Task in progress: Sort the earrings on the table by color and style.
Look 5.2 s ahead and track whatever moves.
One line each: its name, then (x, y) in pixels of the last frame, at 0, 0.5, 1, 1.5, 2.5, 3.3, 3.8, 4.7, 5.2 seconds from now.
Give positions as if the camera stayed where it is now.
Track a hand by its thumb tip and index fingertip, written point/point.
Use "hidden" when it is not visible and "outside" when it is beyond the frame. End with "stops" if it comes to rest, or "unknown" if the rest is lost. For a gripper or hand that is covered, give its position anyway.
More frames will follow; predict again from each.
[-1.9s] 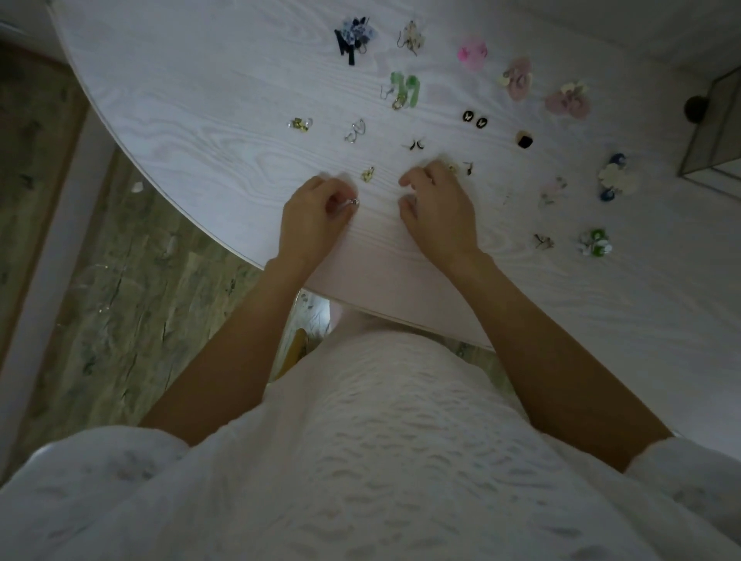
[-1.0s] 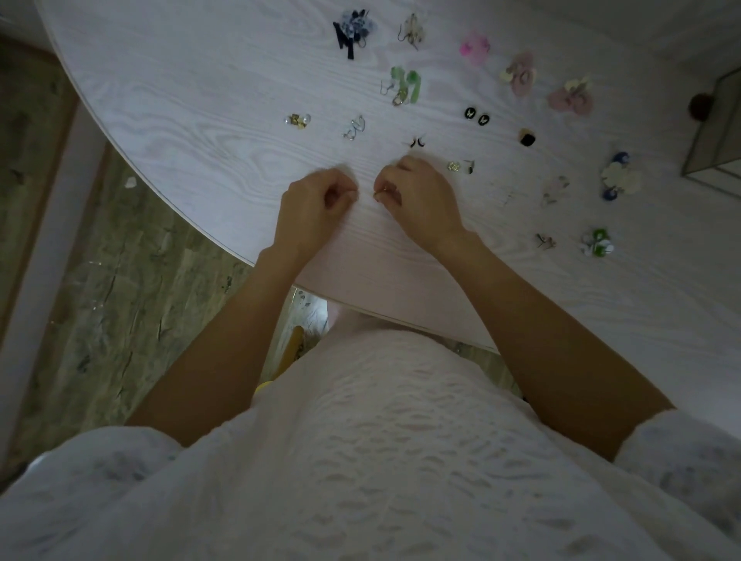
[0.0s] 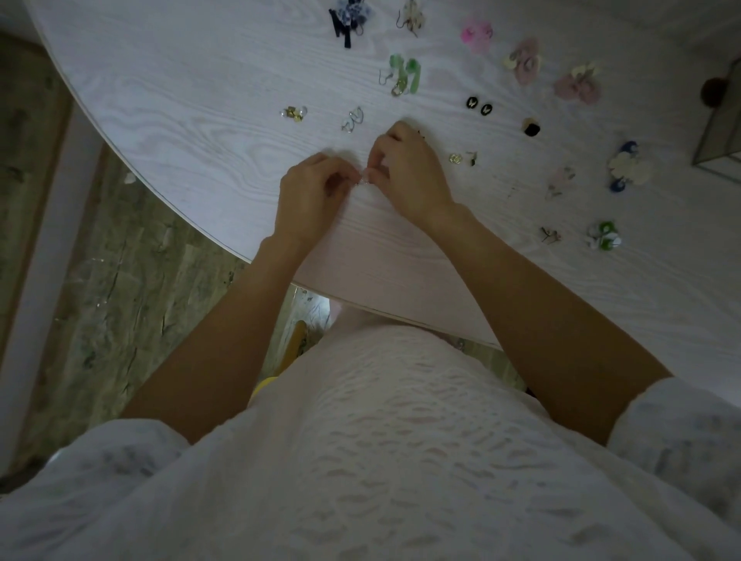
small gold rhinestone earring: (357, 179) (349, 176) (336, 183) stops
small gold rhinestone earring: (367, 175) (362, 176) (342, 184) stops
gold crescent earring: hidden hidden hidden (411, 191) (430, 216) (415, 224) (405, 200) (411, 190) (411, 190)
left hand: (348, 183)/(354, 178) (349, 186)/(345, 165) (322, 194)/(327, 171) (420, 204)/(418, 186) (424, 227)/(436, 201) (411, 229)/(417, 220) (399, 203)/(401, 201) (367, 185)/(363, 167) (361, 193)/(357, 172)
right hand: (368, 164)/(374, 163) (375, 182)/(363, 167) (374, 209)/(360, 186) (458, 262)/(453, 230) (453, 244)/(452, 206) (442, 258)/(436, 221) (417, 225)/(415, 189) (456, 163)/(453, 160) (402, 88)/(404, 70)

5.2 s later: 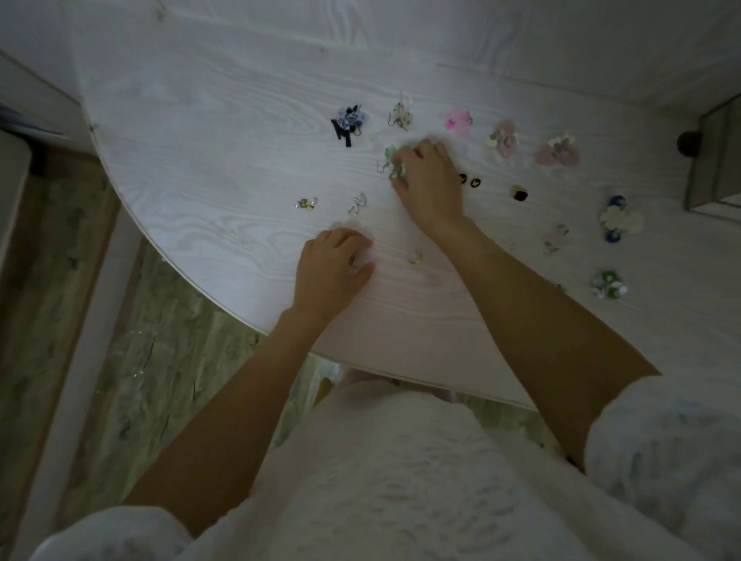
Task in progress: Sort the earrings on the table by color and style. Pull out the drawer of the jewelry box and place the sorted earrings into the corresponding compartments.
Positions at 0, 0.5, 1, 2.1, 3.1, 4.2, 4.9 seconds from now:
gold crescent earring: (395, 175) (440, 232) (432, 265) (424, 258) (417, 257) stops
jewelry box drawer with compartments: (724, 168) (724, 168) (724, 168) (724, 168) (724, 168) outside outside
left hand: (370, 265)/(365, 247) (391, 262)/(385, 242) (415, 257)/(416, 250) (416, 257)/(407, 246) (671, 258)/(681, 241) outside outside
right hand: (399, 173)/(398, 159) (441, 235)/(449, 234) (436, 264)/(438, 252) (421, 260)/(429, 241) (714, 297)/(703, 280) outside outside

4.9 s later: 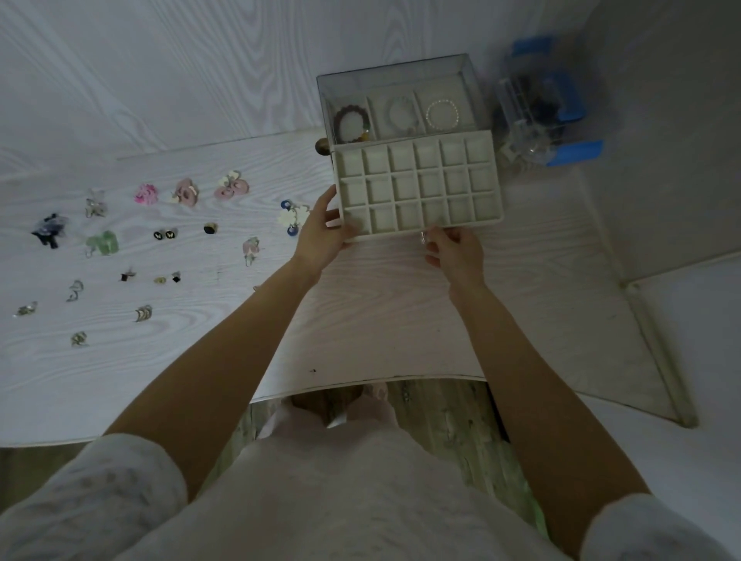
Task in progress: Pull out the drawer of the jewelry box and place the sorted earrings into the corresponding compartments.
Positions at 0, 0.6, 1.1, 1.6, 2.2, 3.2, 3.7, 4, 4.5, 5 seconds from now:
jewelry box drawer with compartments: (418, 184) (415, 236) (411, 230) stops
green and white flower earrings: (305, 267) (305, 267) (305, 267) (303, 272) (350, 208) (342, 216) stops
white flower earrings with blue beads: (293, 216) (293, 216) (293, 216) (293, 216) (293, 216) (292, 214) (287, 224) (354, 205) (366, 212) (367, 211)
left hand: (358, 223)/(340, 186) (363, 272)/(359, 246) (292, 271)/(287, 257) (295, 268)/(295, 263) (342, 210)/(340, 198) (290, 224)/(290, 205) (295, 237)/(281, 218) (354, 216)/(352, 196) (353, 210)/(362, 198) (359, 213)/(357, 205)
right hand: (429, 226)/(431, 234) (428, 270)/(440, 280) (366, 266)/(361, 257) (305, 269)/(307, 266) (341, 212)/(349, 203) (289, 230)/(300, 205) (293, 230)/(295, 217) (350, 213)/(364, 203) (373, 214)/(375, 201) (375, 198)/(376, 196)

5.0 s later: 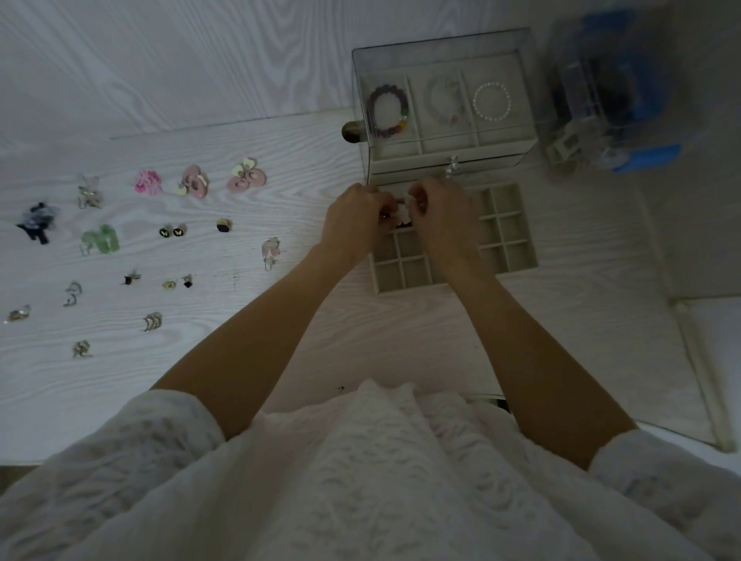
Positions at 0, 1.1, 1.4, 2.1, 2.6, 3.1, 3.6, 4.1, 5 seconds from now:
pale pink dangle earrings: (270, 252) (270, 252) (272, 254) (321, 245) (384, 240) (387, 247) stops
small silver crystal earrings: (278, 302) (278, 302) (278, 302) (278, 302) (278, 302) (278, 302) (269, 306) (310, 289) hidden
left hand: (394, 216)/(391, 205) (261, 262)/(255, 238) (269, 262)/(264, 231) (319, 252)/(315, 239) (379, 244)/(381, 223) (259, 280)/(267, 265) (263, 320)/(260, 303) (305, 294)/(305, 288) (244, 299)/(253, 287)
right hand: (415, 200)/(415, 196) (320, 257)/(314, 240) (271, 279)/(273, 240) (325, 249)/(328, 246) (390, 251)/(391, 235) (326, 285)/(319, 272) (272, 313)/(269, 297) (315, 289)/(315, 286) (322, 291)/(309, 281)

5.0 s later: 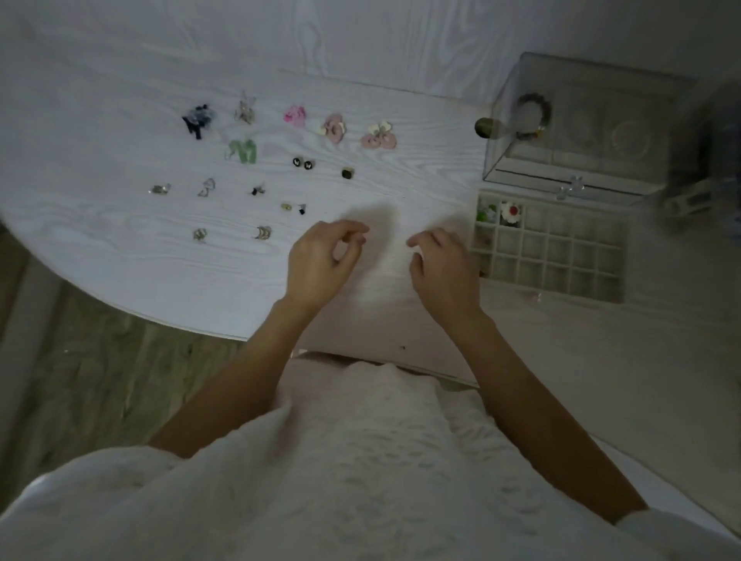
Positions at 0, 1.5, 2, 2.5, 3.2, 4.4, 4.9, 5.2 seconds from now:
gold crescent earring: (261, 232) (261, 232) (261, 232) (261, 232) hidden (429, 233) hidden hidden
gold crescent earring: (267, 232) (267, 232) (267, 232) (267, 232) hidden (441, 243) hidden hidden
tiny black and gold stud: (286, 207) hidden (356, 224) (416, 242) (494, 266) stops
tiny black and gold stud: (302, 211) hidden (359, 224) (423, 243) (503, 267) stops
left hand: (357, 235)/(365, 228) (273, 199)/(271, 190) (350, 224)/(355, 215) (498, 259)/(499, 255) (284, 244)/(283, 225) (425, 233)/(432, 233) (486, 233)/(503, 227) (466, 228)/(475, 225)
right hand: (421, 253)/(411, 240) (296, 210)/(299, 204) (357, 230)/(361, 224) (503, 264)/(505, 260) (351, 247)/(341, 238) (431, 242)/(442, 243) (503, 238)/(513, 236) (495, 234)/(493, 233)

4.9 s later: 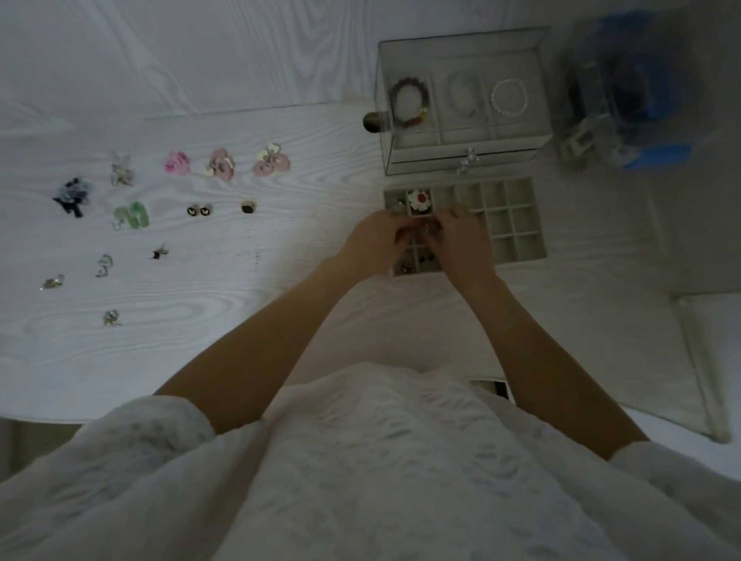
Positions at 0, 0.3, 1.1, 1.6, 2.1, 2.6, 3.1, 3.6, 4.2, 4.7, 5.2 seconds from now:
black oval earring: (193, 211) (193, 211) (239, 243) (268, 264) (326, 244) (384, 224) (441, 204) (441, 204) (441, 204) hidden hidden
black oval earring: (206, 211) (206, 211) (204, 210) (310, 253) (360, 236) (406, 220) (449, 205) (449, 205) (449, 205) hidden hidden
dusty pink petal earring: (264, 163) (264, 163) (264, 163) (264, 163) (264, 163) (264, 163) (264, 163) (271, 164) (321, 207) (449, 222) (446, 227)
dusty pink petal earring: (280, 160) (280, 160) (280, 160) (280, 160) (280, 160) (280, 160) (280, 160) (288, 160) (389, 207) (462, 227) (456, 230)
left hand: (403, 231)/(419, 219) (377, 235)/(387, 228) (184, 209)/(191, 210) (263, 259)/(263, 257) (438, 193)/(439, 186) (436, 203)/(440, 197) (259, 189)/(245, 150) (273, 177)/(270, 160) (320, 209)/(317, 202) (443, 221)/(446, 212) (439, 223)/(445, 216)
right hand: (422, 229)/(432, 223) (410, 230)/(410, 229) (205, 204)/(209, 203) (303, 254)/(311, 247) (459, 202)/(461, 193) (452, 205)/(449, 192) (317, 182)/(306, 161) (280, 157)/(282, 152) (386, 205)/(383, 202) (456, 229)/(455, 219) (461, 231)/(456, 226)

